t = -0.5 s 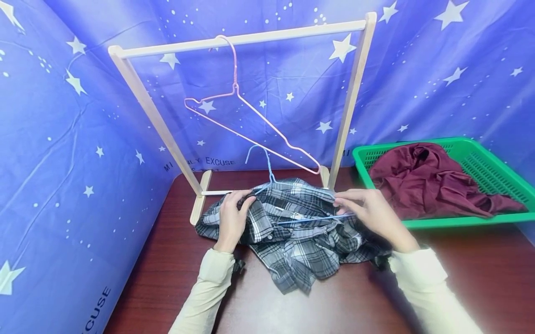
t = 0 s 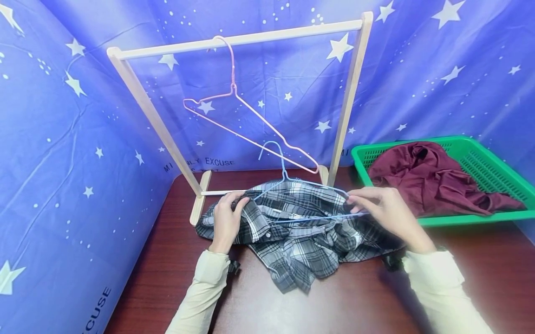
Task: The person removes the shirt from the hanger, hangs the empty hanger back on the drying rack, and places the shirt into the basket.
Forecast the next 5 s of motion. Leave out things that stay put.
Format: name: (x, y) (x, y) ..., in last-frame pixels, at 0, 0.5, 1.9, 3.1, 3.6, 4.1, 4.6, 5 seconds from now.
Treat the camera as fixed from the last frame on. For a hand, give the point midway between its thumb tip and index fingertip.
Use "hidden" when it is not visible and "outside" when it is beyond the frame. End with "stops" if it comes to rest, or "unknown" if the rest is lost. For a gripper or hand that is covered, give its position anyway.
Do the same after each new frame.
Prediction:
blue wire hanger: (288, 197) (300, 193) (319, 186) (319, 186) (318, 184) (320, 180) (325, 163) (331, 148)
left hand: (253, 195) (249, 196) (242, 196) (183, 161) stops
right hand: (358, 198) (375, 194) (394, 191) (393, 194) (392, 193) (394, 188) (400, 180) (407, 172)

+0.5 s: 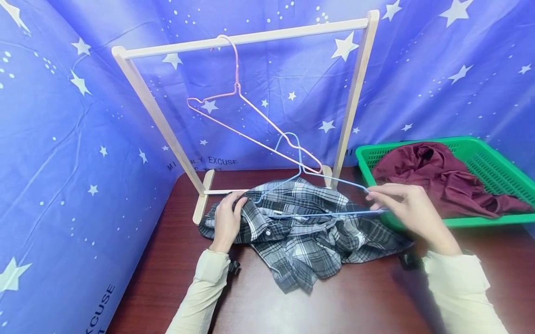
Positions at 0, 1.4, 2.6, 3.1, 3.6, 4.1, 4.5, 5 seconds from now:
blue wire hanger: (303, 193) (322, 186) (322, 186) (321, 184) (322, 180) (327, 163) (333, 147) (338, 119)
left hand: (252, 195) (245, 196) (186, 160) stops
right hand: (379, 195) (399, 192) (398, 195) (397, 194) (399, 189) (406, 181) (412, 173) (418, 150)

